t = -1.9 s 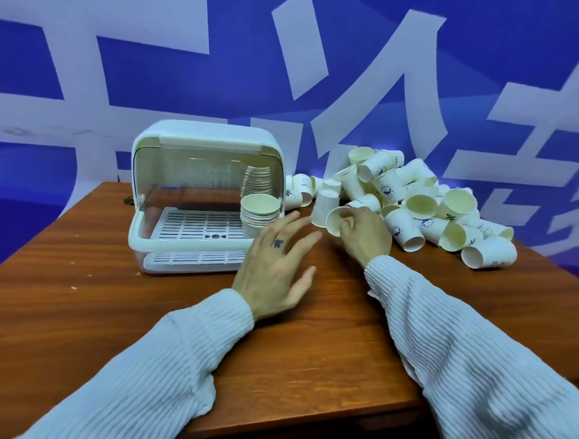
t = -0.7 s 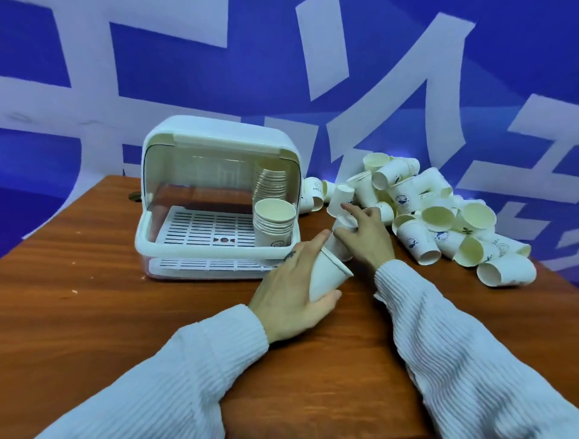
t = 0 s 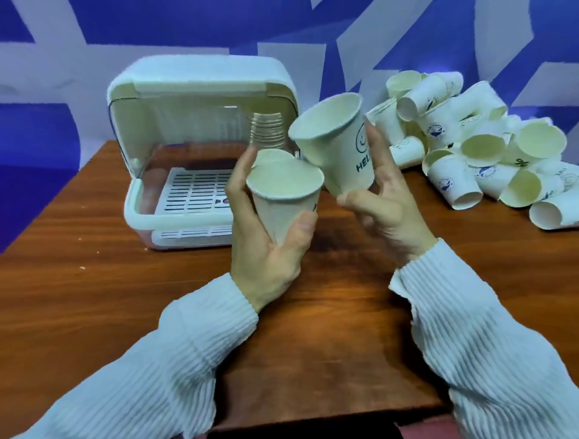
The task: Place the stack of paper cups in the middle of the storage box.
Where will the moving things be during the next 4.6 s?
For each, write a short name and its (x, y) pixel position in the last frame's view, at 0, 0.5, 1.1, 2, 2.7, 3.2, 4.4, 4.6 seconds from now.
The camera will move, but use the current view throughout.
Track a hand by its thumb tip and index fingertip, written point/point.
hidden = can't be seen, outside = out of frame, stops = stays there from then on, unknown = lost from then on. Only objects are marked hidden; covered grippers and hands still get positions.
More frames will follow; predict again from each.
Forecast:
white paper cup: (285, 197) (213, 155) (209, 152) (251, 151) hidden hidden hidden hidden
white HELLO paper cup: (337, 145) (289, 118) (255, 152) hidden hidden hidden hidden hidden
dented white paper cup: (301, 142) (301, 142) (301, 142) (301, 142) (307, 143) (320, 152) (296, 169) (297, 170)
left hand: (310, 211)/(253, 159) (240, 150)/(173, 110) (236, 150)/(172, 108) (260, 146)/(238, 134) (263, 149)/(236, 116) (266, 154)/(239, 116) (322, 189)/(272, 121) (323, 186)/(270, 121)
right hand: (338, 205)/(344, 136) (279, 131)/(318, 67) (247, 181)/(257, 153) (301, 145)/(313, 121) (302, 157)/(305, 149) (336, 151)/(332, 146) (295, 142)/(292, 143) (295, 144)/(289, 143)

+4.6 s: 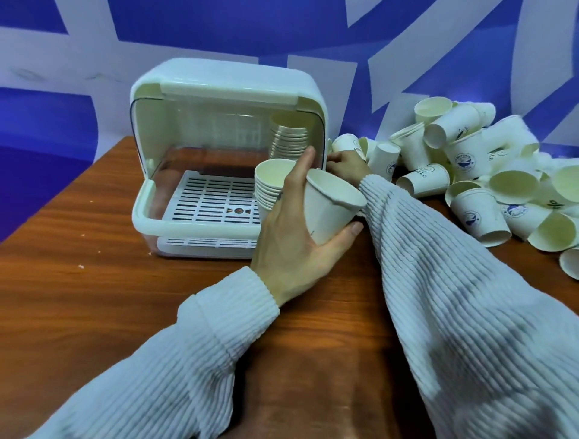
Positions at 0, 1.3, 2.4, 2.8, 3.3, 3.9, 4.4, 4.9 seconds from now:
dented white paper cup: (330, 206) (213, 141) (275, 169) hidden hidden hidden hidden hidden
nested pair of white paper cups: (346, 146) (346, 146) (346, 146) (341, 156) (337, 158) (358, 241) (377, 268) (377, 262)
left hand: (356, 225)/(307, 150) (221, 126)/(166, 96) (289, 172)/(270, 141) (301, 193)/(279, 137) (300, 189)/(277, 137) (385, 247)/(331, 180) (360, 239)/(368, 226) (366, 247)/(373, 232)
right hand: (325, 165)/(319, 163) (296, 164)/(283, 156) (293, 209)/(299, 151) (343, 168)/(350, 151) (330, 172)/(346, 164) (367, 270)/(383, 231) (483, 225)/(492, 208) (412, 185)/(423, 170)

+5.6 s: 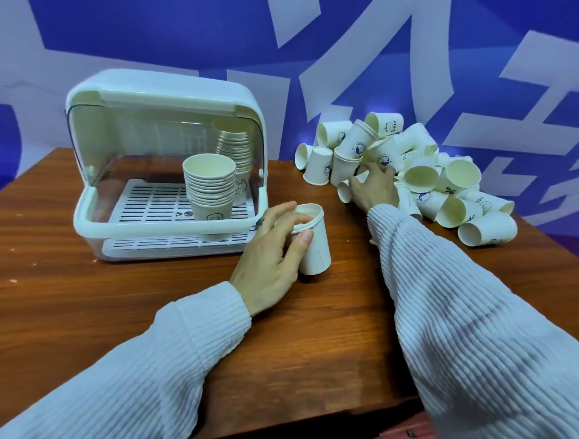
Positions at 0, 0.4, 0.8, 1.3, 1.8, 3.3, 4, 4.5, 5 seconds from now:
nested pair of white paper cups: (311, 239) (312, 237) (300, 221) (273, 180) (127, 144) (207, 148) (204, 154) hidden hidden
white HELLO paper cup: (351, 188) (335, 189) (326, 191) (328, 147) (208, 134) hidden hidden hidden hidden
left hand: (306, 231)/(311, 220) (302, 229)/(308, 218) (296, 222)/(300, 221) (260, 177)/(249, 168) (114, 129)/(94, 120) (206, 157)/(213, 149) (221, 191)/(165, 122) (294, 211)/(294, 170) (307, 245)/(310, 207)
right hand: (352, 179)/(361, 173) (345, 192)/(361, 182) (330, 200)/(332, 195) (356, 159)/(357, 151) (234, 136)/(225, 122) (214, 188)/(232, 164) (227, 205)/(228, 168) (296, 204)/(294, 186) (315, 166)/(318, 152)

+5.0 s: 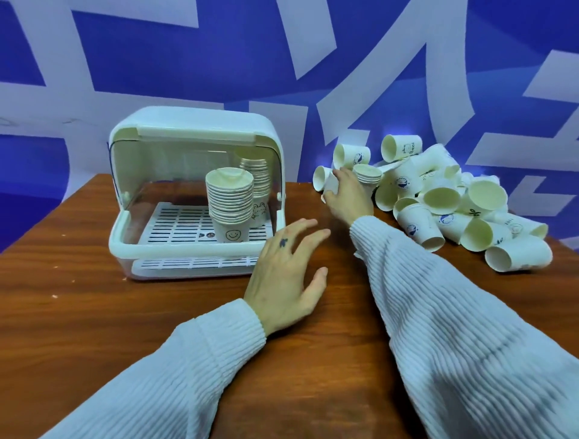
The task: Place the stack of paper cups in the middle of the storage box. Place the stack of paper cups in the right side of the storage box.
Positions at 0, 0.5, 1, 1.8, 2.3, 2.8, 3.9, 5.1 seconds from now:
stack of HELLO paper cups: (231, 205) (231, 205) (209, 187) (218, 187) stops
short stack of blue-logo paper cups: (421, 227) (421, 227) (421, 227) (421, 227) (398, 231) (374, 235) (370, 271) (217, 194)
white paper cup: (441, 196) (441, 196) (441, 196) (441, 196) (441, 196) (441, 196) (443, 189) (257, 221)
left hand: (322, 268)/(324, 231) (313, 251)/(311, 216) (230, 188)/(190, 158) (277, 178)/(276, 175) unknown
right hand: (331, 189)/(334, 175) (309, 216)/(304, 204) (312, 218)/(307, 210) (314, 223)/(309, 213) unknown

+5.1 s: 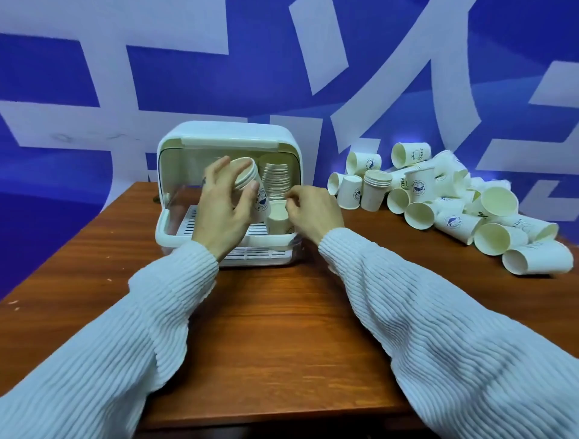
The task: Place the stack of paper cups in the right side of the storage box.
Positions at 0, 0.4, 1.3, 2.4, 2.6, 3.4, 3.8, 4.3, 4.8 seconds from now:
short stack of blue-logo paper cups: (251, 188) (281, 179) (285, 213) stops
stack of four white paper cups: (375, 190) (375, 190) (375, 183) (352, 260) (358, 263) (352, 243) (262, 210) (250, 166) (278, 194)
blue-logo paper cup: (421, 184) (421, 184) (421, 184) (421, 184) (424, 182) (389, 154) (292, 170) (272, 212) hidden
left hand: (253, 183)/(249, 163) (289, 189)/(289, 170) (353, 260)/(359, 235) (362, 277)/(356, 230) (371, 279)/(360, 235) (366, 255)/(344, 213) (280, 211)/(243, 181) (264, 161)/(229, 141) (289, 203)/(283, 183)
right hand: (293, 199)/(287, 200) (309, 201)/(304, 204) (366, 186)/(363, 179) (431, 216)/(428, 213) (425, 201)/(425, 189) (407, 162)/(404, 163) (308, 185)/(304, 178) (275, 221)/(268, 216) (277, 220)/(288, 186)

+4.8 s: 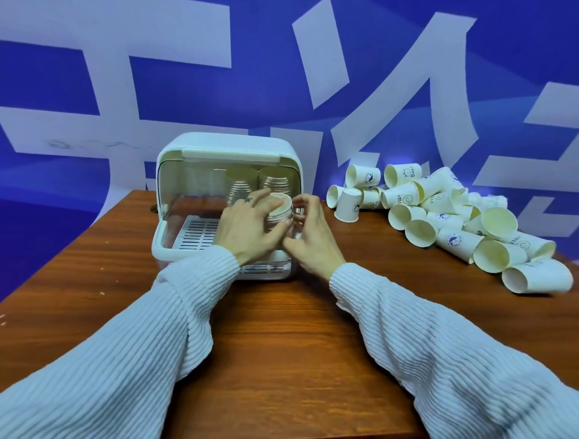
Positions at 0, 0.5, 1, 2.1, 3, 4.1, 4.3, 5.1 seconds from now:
stack of four white paper cups: (279, 209) (289, 214) (289, 214) (289, 214) (289, 214) hidden hidden hidden
white paper cup: (537, 277) (537, 277) (537, 277) (453, 301) (396, 229) (263, 178) (282, 178) (278, 200)
white paper cup with dark print: (498, 255) (498, 255) (498, 255) (498, 255) (437, 233) (285, 219) (288, 216) hidden
left hand: (289, 218)/(283, 197) (299, 217)/(290, 189) (425, 269)/(424, 248) (463, 317)/(451, 261) (417, 235)/(377, 200) (277, 182)/(248, 147) (291, 188)/(274, 149) (337, 241)/(336, 207)
right hand: (277, 234)/(289, 201) (305, 232)/(303, 203) (429, 261)/(428, 243) (475, 271)/(468, 276) (463, 235)/(463, 223) (291, 197)/(288, 200) (300, 200)/(287, 204) (327, 231)/(319, 221)

